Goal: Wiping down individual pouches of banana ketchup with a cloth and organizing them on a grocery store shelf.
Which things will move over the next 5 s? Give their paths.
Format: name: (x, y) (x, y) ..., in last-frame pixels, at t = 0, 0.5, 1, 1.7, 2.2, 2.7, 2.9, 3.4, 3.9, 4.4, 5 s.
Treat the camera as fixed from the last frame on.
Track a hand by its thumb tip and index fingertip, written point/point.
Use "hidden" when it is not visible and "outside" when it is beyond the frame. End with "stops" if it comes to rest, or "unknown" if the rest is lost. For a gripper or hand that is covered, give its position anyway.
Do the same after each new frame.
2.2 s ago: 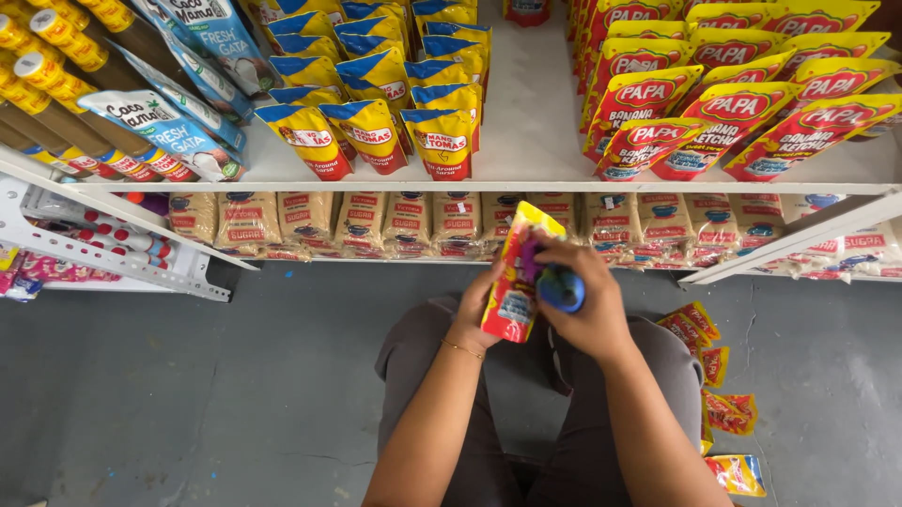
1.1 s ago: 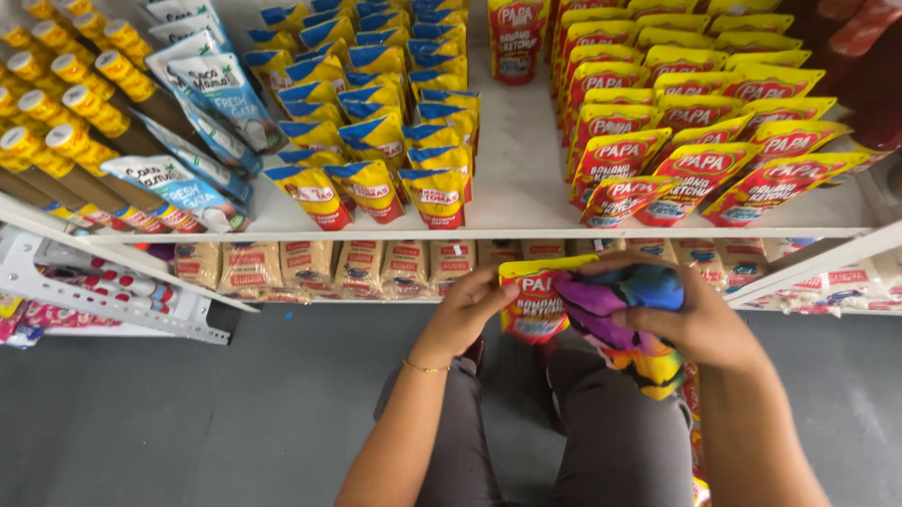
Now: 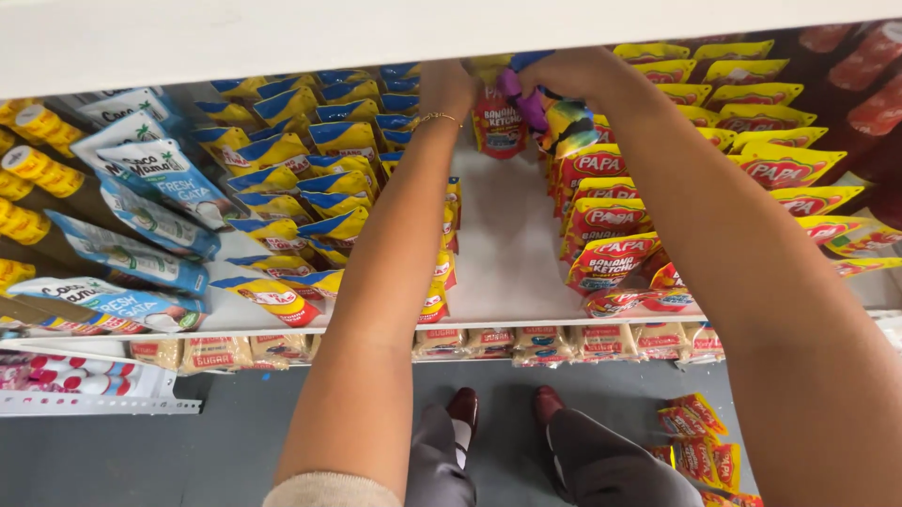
multicolored cloth: (550, 110) (558, 111) (796, 292) (690, 483) (647, 467) (691, 506) outside outside outside outside outside
red and yellow banana ketchup pouch: (499, 113) (504, 117) hidden hidden hidden hidden hidden (566, 178) hidden hidden hidden
red and yellow banana ketchup pouch: (661, 456) (661, 456) (661, 456) (661, 456) (660, 433) (709, 458) (796, 485) outside (471, 466) (503, 475) (498, 501)
left hand: (479, 76)/(477, 68) (475, 80)/(472, 71) (588, 140)/(595, 126) (758, 431)/(750, 422) (738, 466)/(714, 443) (706, 453)/(705, 430) outside/(802, 425) (575, 465)/(664, 485) (429, 448)/(488, 439) (453, 456)/(513, 452) (446, 475)/(515, 468)
right hand: (525, 89)/(538, 94) (535, 97)/(546, 97) (793, 332)/(761, 241) (676, 483)/(679, 454) (634, 464)/(654, 449) (709, 497)/(707, 488) outside outside outside outside outside

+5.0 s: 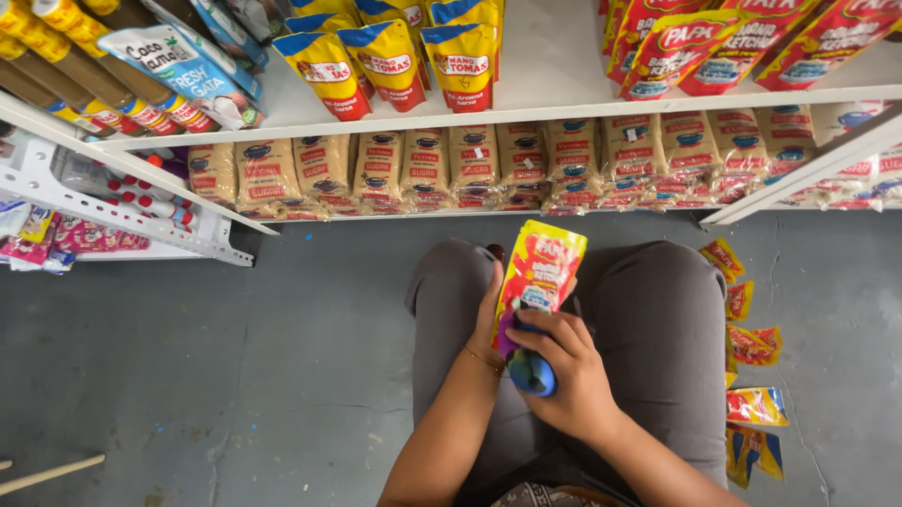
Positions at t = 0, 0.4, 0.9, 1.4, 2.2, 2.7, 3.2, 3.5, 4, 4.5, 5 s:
multicolored cloth: (524, 361) (558, 298) (580, 286) (552, 336) (590, 302) (600, 297) (607, 296) (587, 301) (579, 301) (584, 298) (577, 300)
red and yellow banana ketchup pouch: (538, 282) (540, 291) (525, 288) (513, 276) (555, 308) (544, 308) (542, 306) (542, 310) (539, 304) (527, 295) (529, 294)
left hand: (493, 262)/(553, 260) (504, 261)/(555, 264) (492, 283)/(528, 270) (479, 275)/(528, 248) (544, 316)/(563, 282) (544, 316)/(565, 283) (523, 316)/(546, 295) (532, 319)/(551, 297) (522, 314)/(543, 298) (505, 301)/(527, 284) (513, 298)/(533, 287)
right hand: (519, 378)/(510, 334) (540, 317)/(545, 274) (560, 290)/(569, 255) (538, 354)/(539, 313) (561, 303)/(578, 270) (571, 299)/(590, 265) (578, 297)/(598, 265) (562, 303)/(579, 270) (557, 307)/(570, 275) stops

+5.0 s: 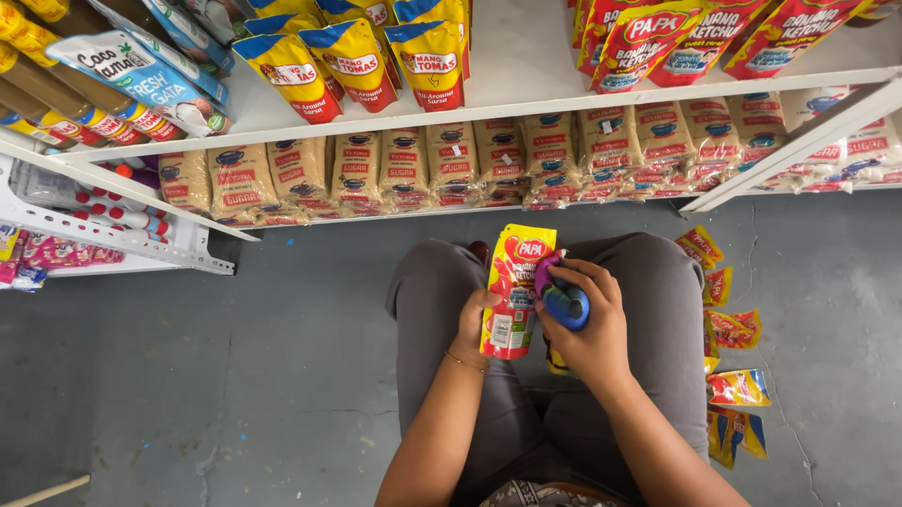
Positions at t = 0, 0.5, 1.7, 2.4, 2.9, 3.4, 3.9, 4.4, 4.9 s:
multicolored cloth: (561, 296) (548, 314) (529, 314) (524, 337) (519, 330) (564, 339) (525, 328) (552, 303) (540, 307)
red and yellow banana ketchup pouch: (516, 292) (521, 290) (510, 276) (482, 268) (484, 259) (512, 277) (499, 266) stops
left hand: (500, 296)/(519, 284) (495, 283)/(518, 281) (485, 266)/(511, 262) (453, 263)/(488, 233) (465, 259)/(499, 240) (503, 275)/(503, 252) (452, 252)/(498, 229) (446, 250)/(495, 225) (446, 259)/(503, 232)
right hand: (540, 306)/(551, 273) (533, 330)/(534, 288) (524, 337)/(509, 291) (513, 354)/(510, 308) (509, 336)/(510, 298) (541, 320)/(559, 296) (519, 344)/(515, 317) (544, 310)/(548, 288) (532, 320)/(534, 294)

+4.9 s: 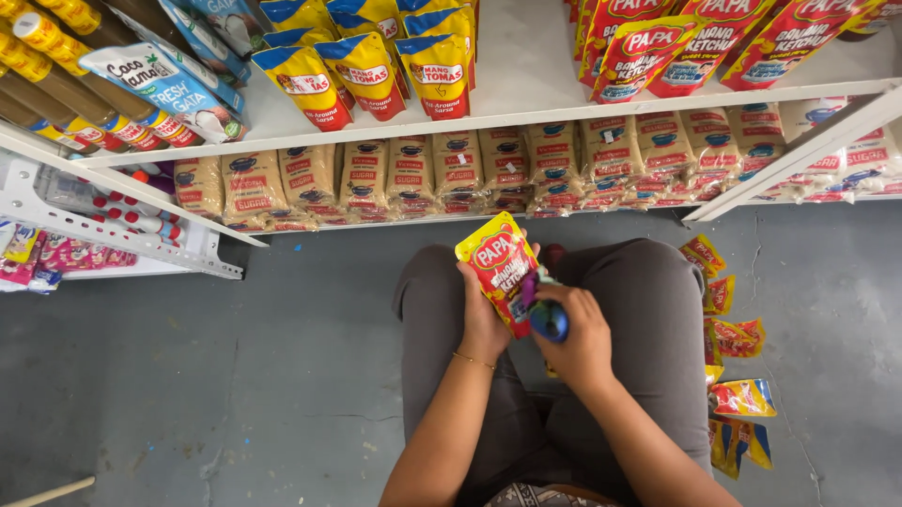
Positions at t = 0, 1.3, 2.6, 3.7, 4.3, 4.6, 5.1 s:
multicolored cloth: (543, 311) (526, 306) (669, 134) outside outside outside (878, 122)
red and yellow banana ketchup pouch: (503, 272) (517, 259) (555, 117) outside outside outside outside
left hand: (451, 263)/(506, 238) (477, 264)/(522, 255) (548, 77)/(564, 85) outside outside outside (549, 32)/(557, 6)
right hand: (535, 324)/(537, 298) (510, 316)/(518, 290) (647, 153)/(615, 94) outside outside outside (864, 145)/(898, 39)

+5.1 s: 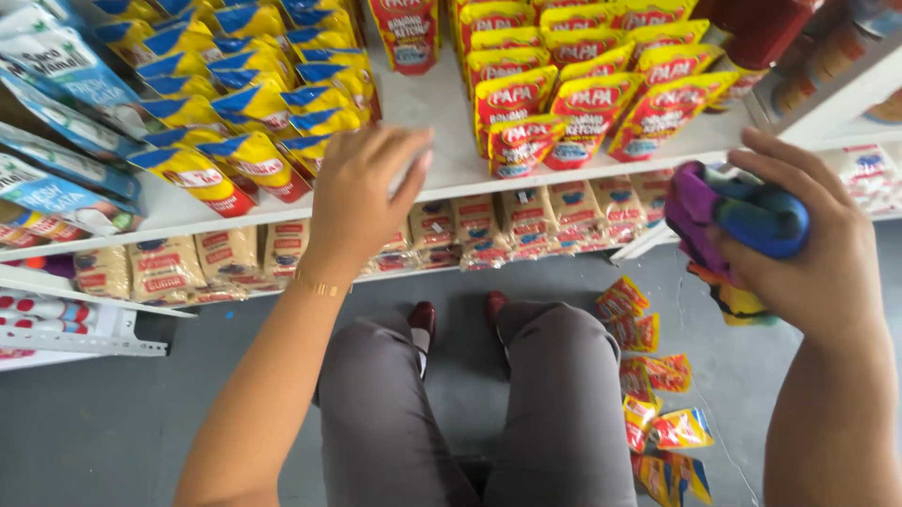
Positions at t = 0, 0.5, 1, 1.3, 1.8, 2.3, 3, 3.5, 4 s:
multicolored cloth: (733, 232) (636, 343) (619, 346) (624, 345) (642, 312) (535, 339) (551, 286) (483, 292) (453, 310)
red and yellow banana ketchup pouch: (634, 375) hidden hidden hidden (660, 277) (471, 297) (438, 300) (467, 329) (449, 311)
left hand: (426, 156)/(430, 135) (441, 335)/(438, 316) (447, 336)/(438, 316) (450, 333)/(440, 313) (456, 327)/(447, 307) (433, 259)/(474, 261) (378, 286)/(443, 266) (431, 298)/(481, 287) (405, 278)/(455, 273)
right hand: (727, 251)/(735, 161) (623, 339)/(638, 330) (604, 370)/(624, 358) (610, 352)/(623, 350) (635, 308)/(656, 275) (547, 350)/(529, 269) (561, 291)/(569, 246) (474, 305)/(469, 267) (455, 329)/(441, 297)

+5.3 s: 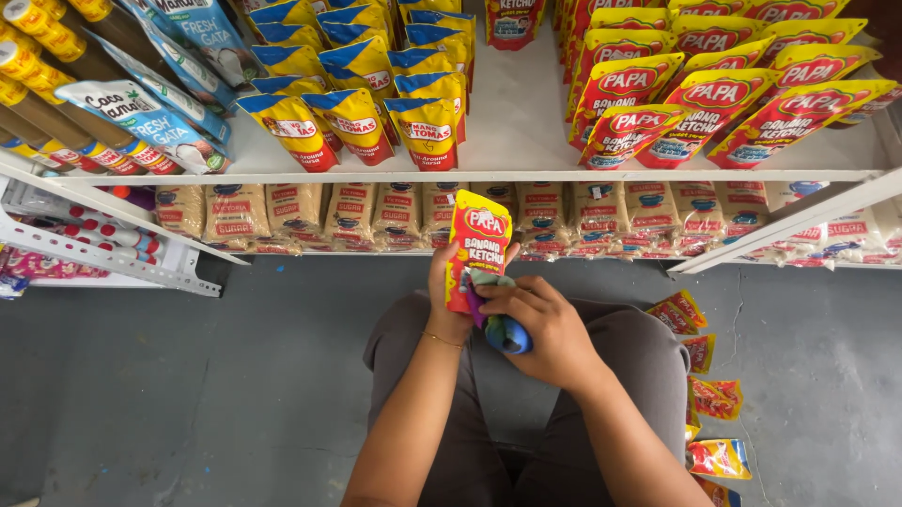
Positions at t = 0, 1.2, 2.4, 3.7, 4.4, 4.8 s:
multicolored cloth: (498, 323) (552, 278) (528, 290) (515, 316) (514, 328) (564, 281)
red and yellow banana ketchup pouch: (478, 255) (485, 271) (506, 287) (493, 267) (480, 260) (485, 275)
left hand: (446, 233)/(486, 219) (453, 257)/(484, 242) (471, 253)/(519, 255) (468, 255)/(493, 247) (449, 252)/(479, 239) (440, 257)/(469, 241)
right hand: (490, 328)/(482, 309) (540, 288)/(540, 261) (519, 302)/(518, 273) (501, 333)/(497, 302) (503, 349)/(493, 316) (545, 296)/(550, 267)

